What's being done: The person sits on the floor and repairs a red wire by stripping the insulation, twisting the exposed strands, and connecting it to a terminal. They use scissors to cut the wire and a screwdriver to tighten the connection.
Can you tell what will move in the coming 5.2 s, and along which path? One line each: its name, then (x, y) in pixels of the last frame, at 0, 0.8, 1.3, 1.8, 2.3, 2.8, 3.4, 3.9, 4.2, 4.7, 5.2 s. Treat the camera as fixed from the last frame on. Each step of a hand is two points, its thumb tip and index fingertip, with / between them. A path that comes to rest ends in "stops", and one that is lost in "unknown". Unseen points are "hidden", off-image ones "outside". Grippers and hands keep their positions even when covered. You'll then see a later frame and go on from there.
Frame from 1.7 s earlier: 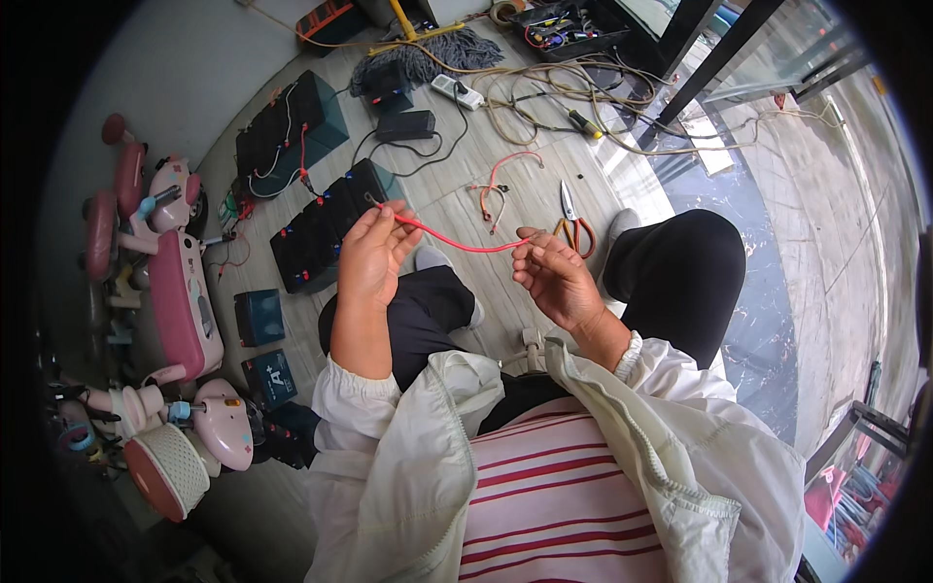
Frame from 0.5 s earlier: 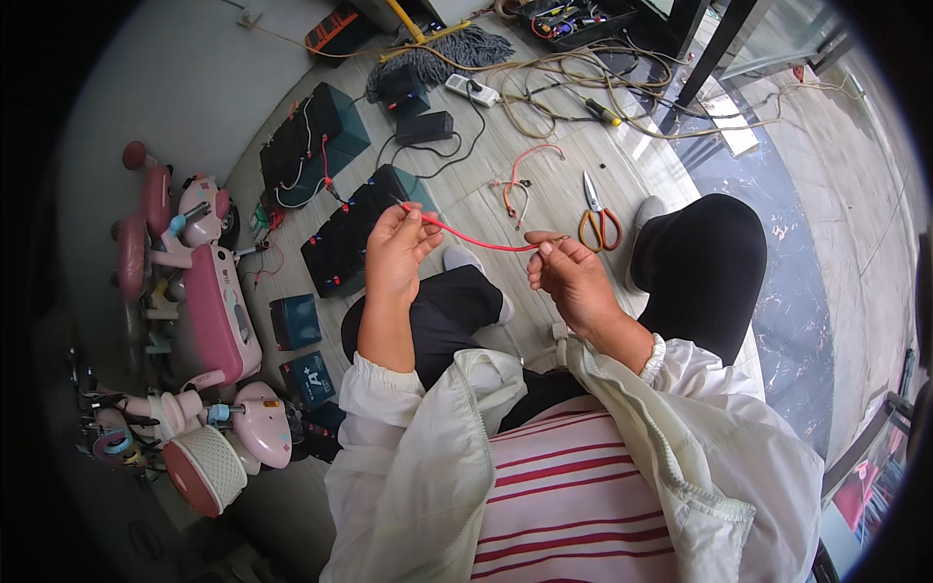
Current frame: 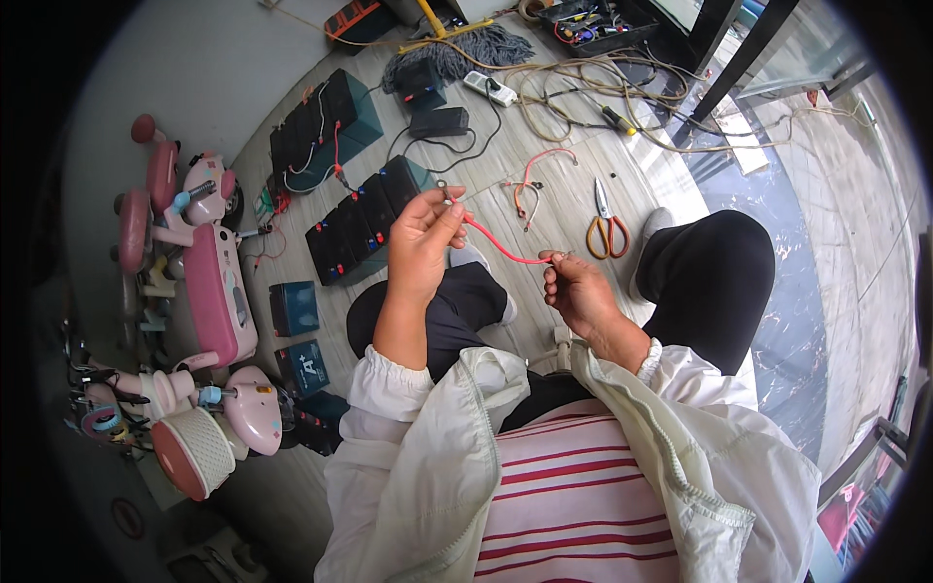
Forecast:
red wire with ring terminals: (499, 245) (475, 230) (483, 224) (496, 234) (484, 218) (478, 219) (472, 216) (461, 257) (460, 261) (465, 265) (436, 228)
left hand: (457, 205)/(461, 196) (462, 211)/(463, 207) (468, 218)/(470, 208) (451, 207)/(461, 198) (425, 202)/(438, 191) (418, 201)/(430, 192) (396, 206)/(405, 197) (394, 206)/(401, 201) (392, 203)/(403, 198) (392, 202)/(404, 193) (449, 229)/(473, 233)
right hand: (557, 256)/(544, 258) (561, 259)/(547, 258) (558, 262)/(546, 261) (552, 256)/(547, 252) (540, 267)/(530, 263) (540, 272)/(526, 259) (542, 274)/(528, 236) (539, 272)/(529, 259) (538, 272)/(532, 267) (552, 272)/(550, 274) (531, 254)/(526, 265)

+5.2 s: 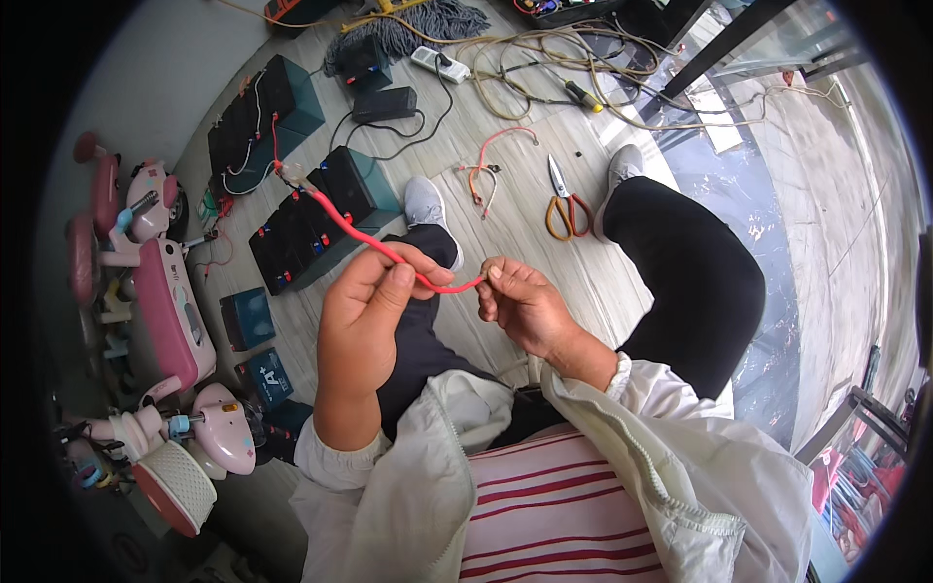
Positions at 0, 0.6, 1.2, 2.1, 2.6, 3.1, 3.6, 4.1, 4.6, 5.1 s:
red wire with ring terminals: (382, 248) (270, 182) (424, 65) (523, 80) (535, 86) (548, 82) (508, 66) (493, 26) (520, 10) (519, 4)
light red wire with ring terminals: (485, 143) (492, 137) (494, 78) (541, 62) (547, 60) (554, 53) (517, 38) (497, 10) outside outside
bent red wire with ring terminals: (522, 7) (522, 7) (522, 7) (522, 7) (522, 7) (522, 7) (516, 6) (511, 8) (536, 35) (541, 34)
left hand: (396, 260)/(426, 260) (271, 180)/(275, 184) (426, 63)/(437, 71) (528, 81)/(529, 93) (539, 91)/(536, 100) (548, 90)/(554, 101) (513, 65)/(520, 72) (497, 27)/(508, 30) (525, 12)/(535, 16) (528, 9)/(539, 11)
right hand: (495, 263)/(490, 275) (492, 163)/(486, 160) (488, 66)/(492, 68) (537, 71)/(537, 75) (542, 74)/(540, 75) (551, 68)/(544, 70) (539, 17)/(544, 17) (539, 28)/(533, 31) (540, 75)/(533, 77) (534, 75)/(526, 76)

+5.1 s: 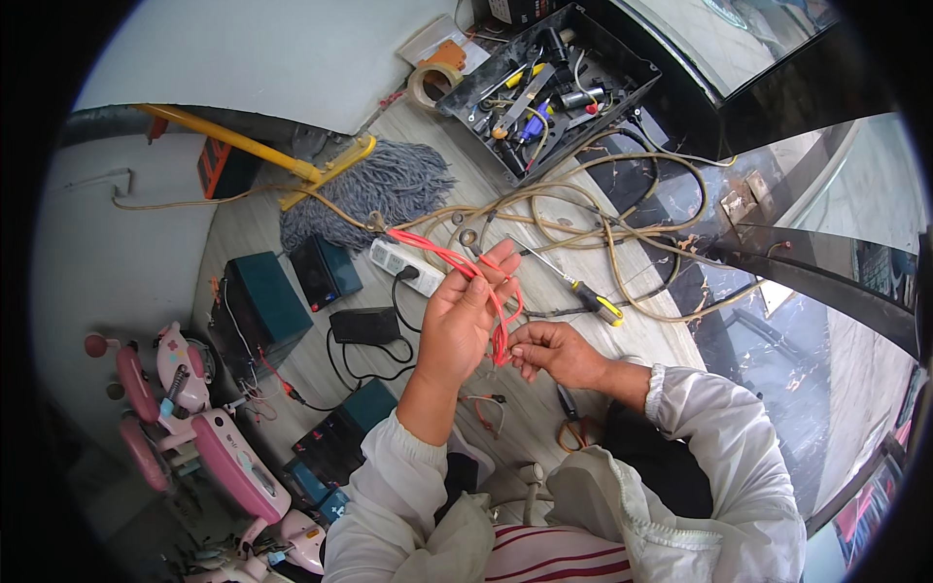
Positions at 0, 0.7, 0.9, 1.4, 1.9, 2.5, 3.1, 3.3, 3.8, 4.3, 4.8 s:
red wire with ring terminals: (464, 267) (441, 268) (434, 268) (412, 277) (420, 264) (450, 284) (427, 310) (417, 321) (436, 308) (442, 305) (452, 312)
light red wire with ring terminals: (459, 268) (437, 270) (429, 269) (408, 278) (416, 265) (447, 285) (423, 311) (413, 323) (431, 310) (438, 307) (448, 314)
bent red wire with ring terminals: (516, 291) (497, 294) (489, 297) (454, 313) (467, 305) (478, 320) (455, 344) (445, 356) (465, 347) (471, 347) (473, 354)
pale yellow wire: (542, 122) (542, 122) (542, 122) hidden hidden hidden (542, 111) (529, 116) (559, 174) (556, 203) (551, 205)
left hand: (481, 277)/(502, 267) (450, 272)/(470, 253) (439, 270)/(461, 257) (404, 270)/(420, 261) (417, 262)/(434, 252) (460, 291)/(478, 289) (439, 323)/(455, 321) (429, 330)/(443, 327) (444, 313)/(459, 308) (447, 307)/(463, 305) (459, 316)/(473, 315)
right hand: (516, 350)/(506, 351) (515, 345)/(505, 344) (517, 347)/(503, 347) (521, 338)/(505, 343) (524, 334)/(509, 338) (522, 332)/(510, 338) (527, 120)/(541, 118) (520, 119)/(528, 120) (564, 183)/(550, 186) (559, 208)/(544, 212) (550, 208)/(542, 219)

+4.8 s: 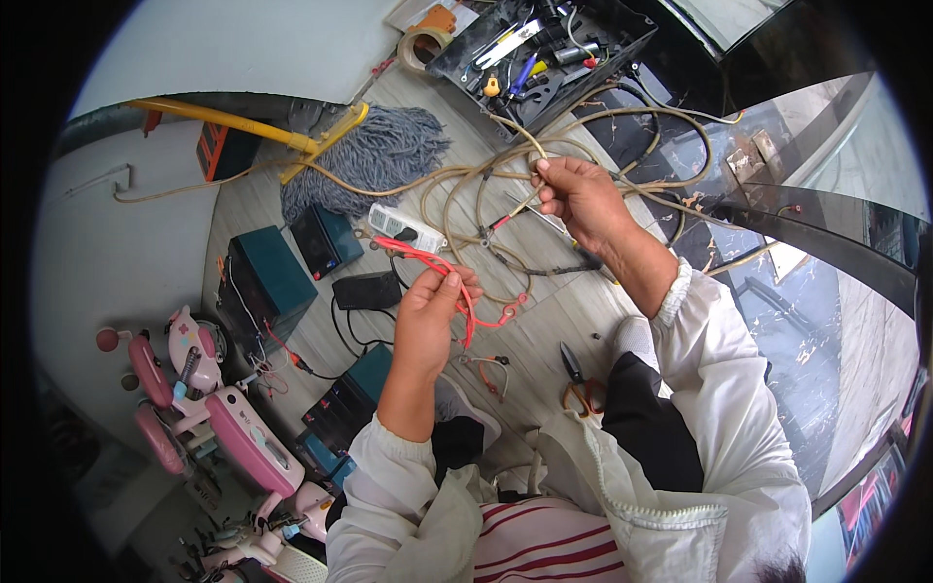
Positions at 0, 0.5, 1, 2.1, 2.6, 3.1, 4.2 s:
red wire with ring terminals: (446, 270) (448, 264) (430, 266) (429, 252) (455, 260) (426, 265) (450, 263)
light red wire with ring terminals: (442, 271) (443, 266) (426, 267) (425, 254) (452, 262) (424, 267) (449, 266)
bent red wire with ring terminals: (469, 312) (478, 301) (476, 296) (474, 286) (482, 309) (481, 242) hidden
pale yellow wire: (542, 157) (482, 232) (456, 271) (439, 257) (460, 245) (498, 211) hidden
white wire with red end: (571, 32) (571, 32) (571, 32) (476, 150) (506, 69) (506, 69) hidden
left hand: (453, 273)/(467, 272) (451, 266)/(468, 260) (430, 268)/(447, 264) (436, 256)/(455, 247) (472, 275)/(489, 274) (431, 262)/(449, 262) (454, 260)/(468, 258)
right hand: (544, 161)/(536, 173) (493, 251)/(492, 234) (560, 71)/(565, 49) (555, 190)/(546, 169) (473, 247)/(473, 273) (508, 206)/(493, 222) (466, 191)/(460, 192)

